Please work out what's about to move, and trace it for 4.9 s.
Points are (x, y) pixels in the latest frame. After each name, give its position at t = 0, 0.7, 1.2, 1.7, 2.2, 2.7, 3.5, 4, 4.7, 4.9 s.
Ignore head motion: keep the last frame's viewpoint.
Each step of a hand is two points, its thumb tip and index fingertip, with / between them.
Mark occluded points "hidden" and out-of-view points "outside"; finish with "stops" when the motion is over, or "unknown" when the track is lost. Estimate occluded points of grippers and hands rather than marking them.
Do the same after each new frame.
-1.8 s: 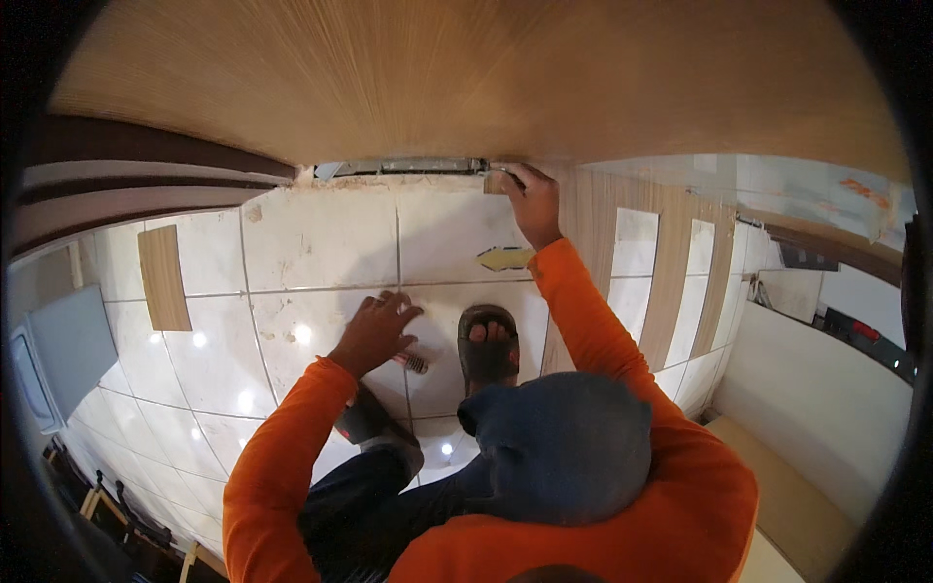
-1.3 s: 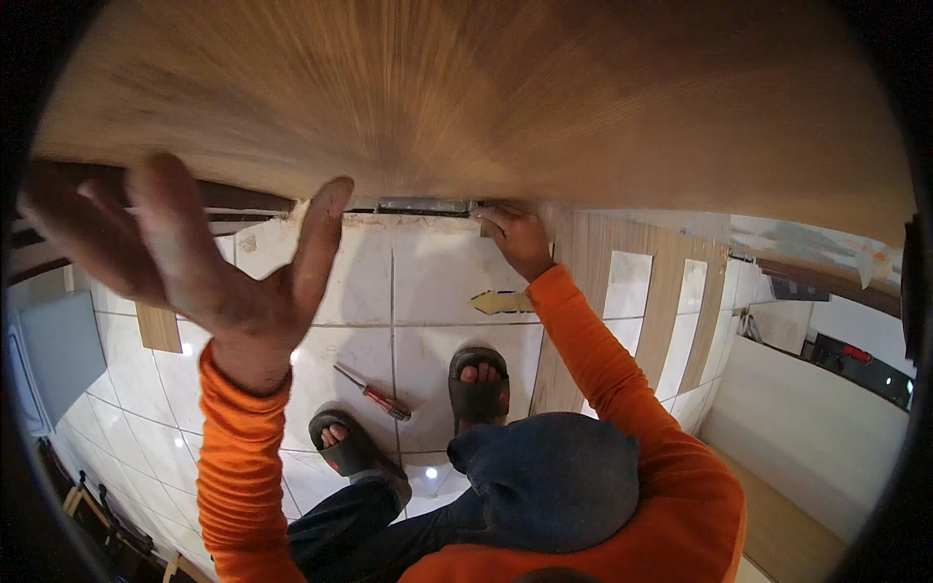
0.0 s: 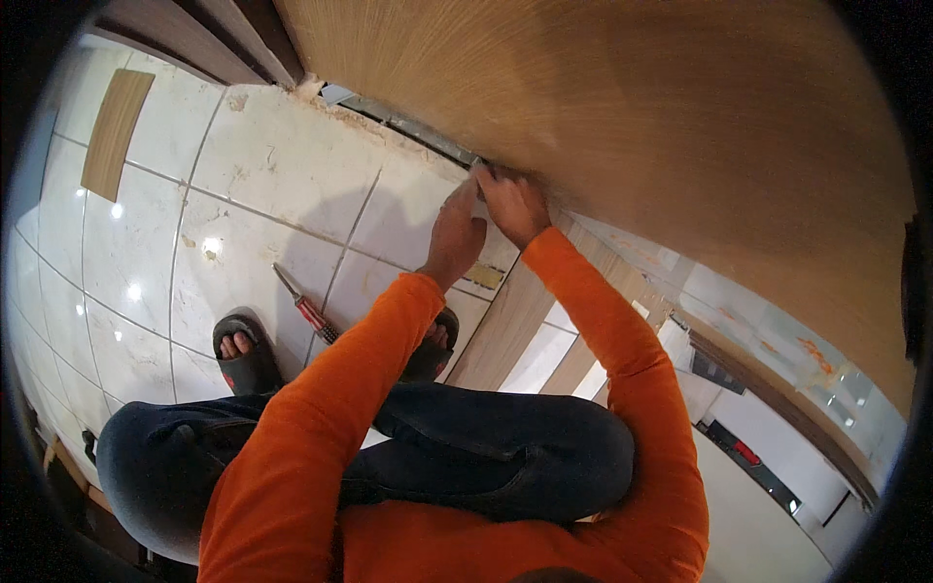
small thin cutter blade: (487, 171) (490, 195) (489, 181) (495, 192) (501, 202) (501, 203) (500, 204) (496, 187) (487, 189) (485, 189)
left hand: (472, 219)/(480, 175) (414, 210)/(420, 178) (434, 202)/(443, 181) (436, 188)/(438, 155) (480, 218)/(489, 178) (439, 194)/(442, 163) (465, 221)/(478, 175) (420, 212)/(429, 184) (434, 188)/(439, 156) (459, 206)/(471, 169)
right hand: (493, 193)/(488, 179) (477, 195)/(479, 183) (483, 175)/(485, 163) (455, 172)/(457, 165) (493, 197)/(493, 187) (467, 175)/(463, 164) (490, 193)/(491, 184) (486, 179)/(489, 167) (456, 172)/(457, 161) (475, 187)/(475, 176)

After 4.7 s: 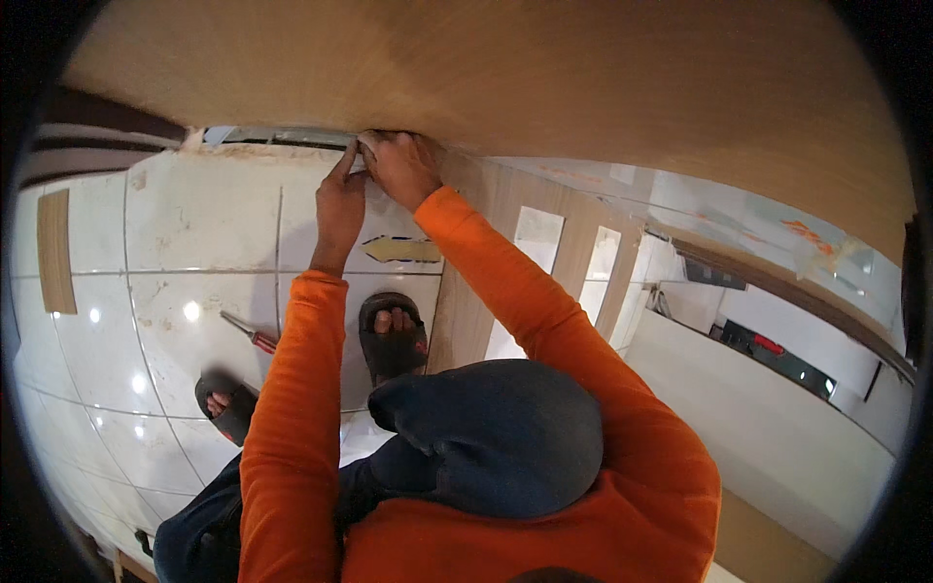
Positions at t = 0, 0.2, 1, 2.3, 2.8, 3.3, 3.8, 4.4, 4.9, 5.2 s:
small thin cutter blade: (409, 157) (407, 159) (378, 146) hidden (416, 169) (396, 151) (374, 154) (416, 164) (401, 161) (392, 159)
left hand: (357, 174)/(353, 141) (385, 184)/(387, 143) (339, 185)/(336, 149) (352, 177)/(344, 143) (407, 194)/(407, 153) (328, 199)/(326, 158) (365, 181)/(356, 139) (390, 205)/(388, 161) (357, 219)/(359, 182) (353, 216)/(359, 181)
right hand: (373, 151)/(371, 140) (396, 160)/(394, 148) (377, 144)/(375, 135) (363, 163)/(366, 154) (406, 164)/(406, 149) (386, 150)/(389, 134) (365, 158)/(365, 143) (404, 157)/(404, 146) (364, 147)/(372, 142) (384, 157)/(381, 145)

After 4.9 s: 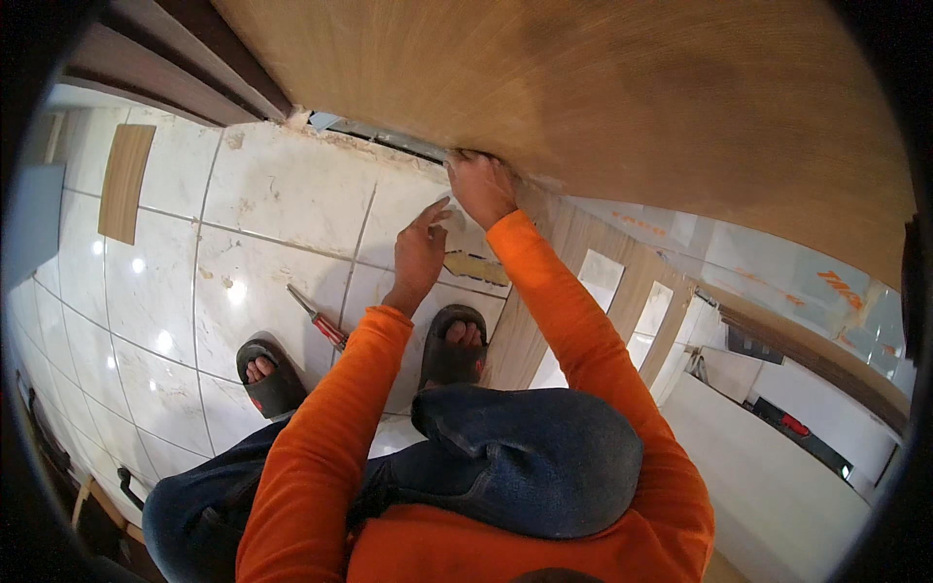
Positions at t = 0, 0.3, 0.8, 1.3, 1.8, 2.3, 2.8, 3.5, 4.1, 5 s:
small thin cutter blade: (487, 185) (479, 182) (499, 186) (498, 186) (497, 185) (496, 185) (501, 186) stops
left hand: (438, 231)/(446, 197) (434, 228)/(445, 197) (386, 230)/(387, 198) (392, 235)/(381, 193) (397, 226)/(386, 188) (402, 245)/(385, 191) stops
right hand: (454, 167)/(461, 164) (472, 179)/(470, 168) (487, 176)/(482, 169) (459, 163)/(460, 159) (469, 172)/(468, 162) (487, 179)/(490, 168) (437, 171)/(440, 170) (491, 183)/(490, 168) (439, 169)/(440, 168) (494, 182)/(492, 171)

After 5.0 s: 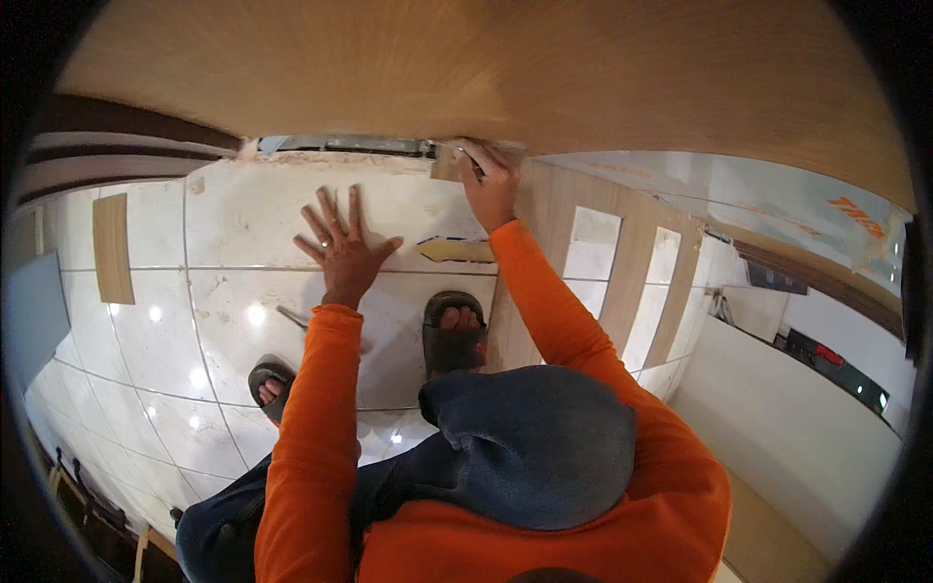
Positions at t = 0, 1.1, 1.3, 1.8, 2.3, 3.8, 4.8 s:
small thin cutter blade: (472, 163) (428, 158) (420, 157) (453, 161) (434, 155) (337, 142) (362, 134)
right hand: (461, 157)/(457, 146) (406, 163)/(409, 155) (420, 158)/(417, 146) (441, 160)/(442, 149) (432, 153)/(430, 143) (325, 142)/(327, 132) (348, 136)/(351, 126)

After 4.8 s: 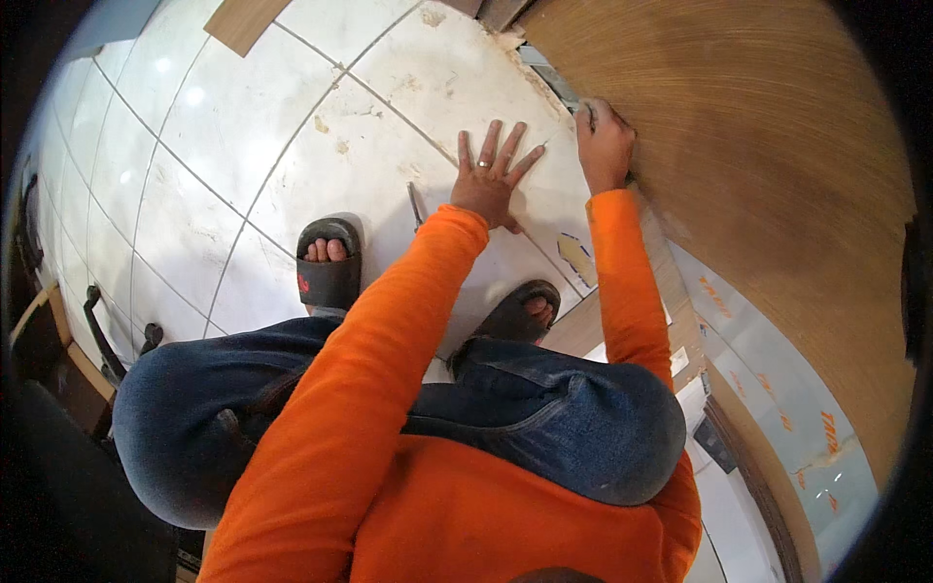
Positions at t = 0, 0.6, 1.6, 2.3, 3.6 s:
small thin cutter blade: (590, 117) (599, 119) (566, 93) hidden (593, 127)
right hand: (581, 108)/(585, 102) (591, 108)/(596, 101) (561, 87)/(568, 84) (564, 103)/(564, 102) (595, 116)/(597, 105)

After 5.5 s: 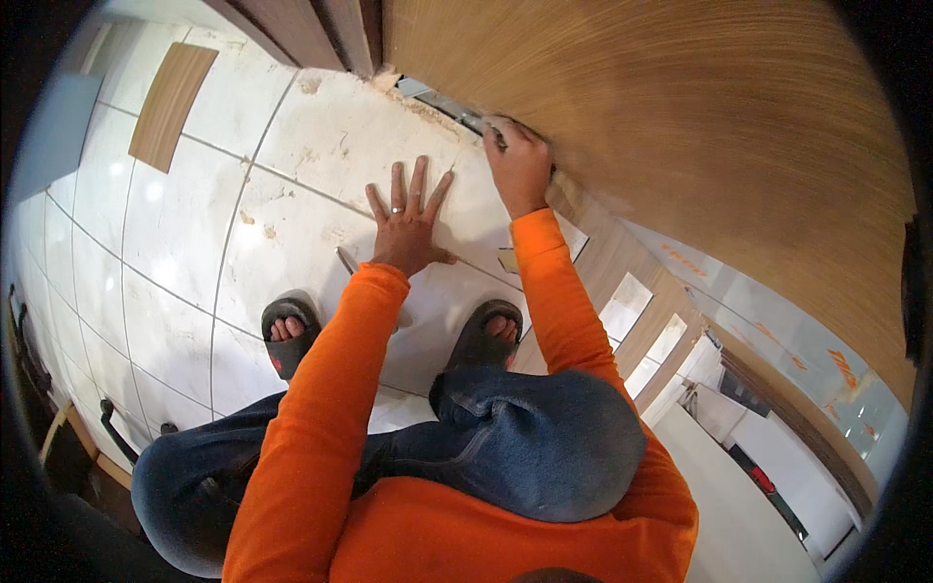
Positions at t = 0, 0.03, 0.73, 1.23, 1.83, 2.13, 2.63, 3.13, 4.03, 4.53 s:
small thin cutter blade: (496, 136) (490, 133) (499, 141) (499, 151) (480, 123) (498, 145) (495, 142) (444, 110) (436, 109) (493, 141)
right hand: (488, 127)/(492, 121) (485, 126)/(489, 120) (490, 133)/(491, 125) (488, 140)/(490, 133) (457, 118)/(466, 108) (485, 134)/(484, 127) (480, 132)/(484, 126) (440, 112)/(444, 103) (439, 113)/(440, 104) (480, 132)/(483, 128)

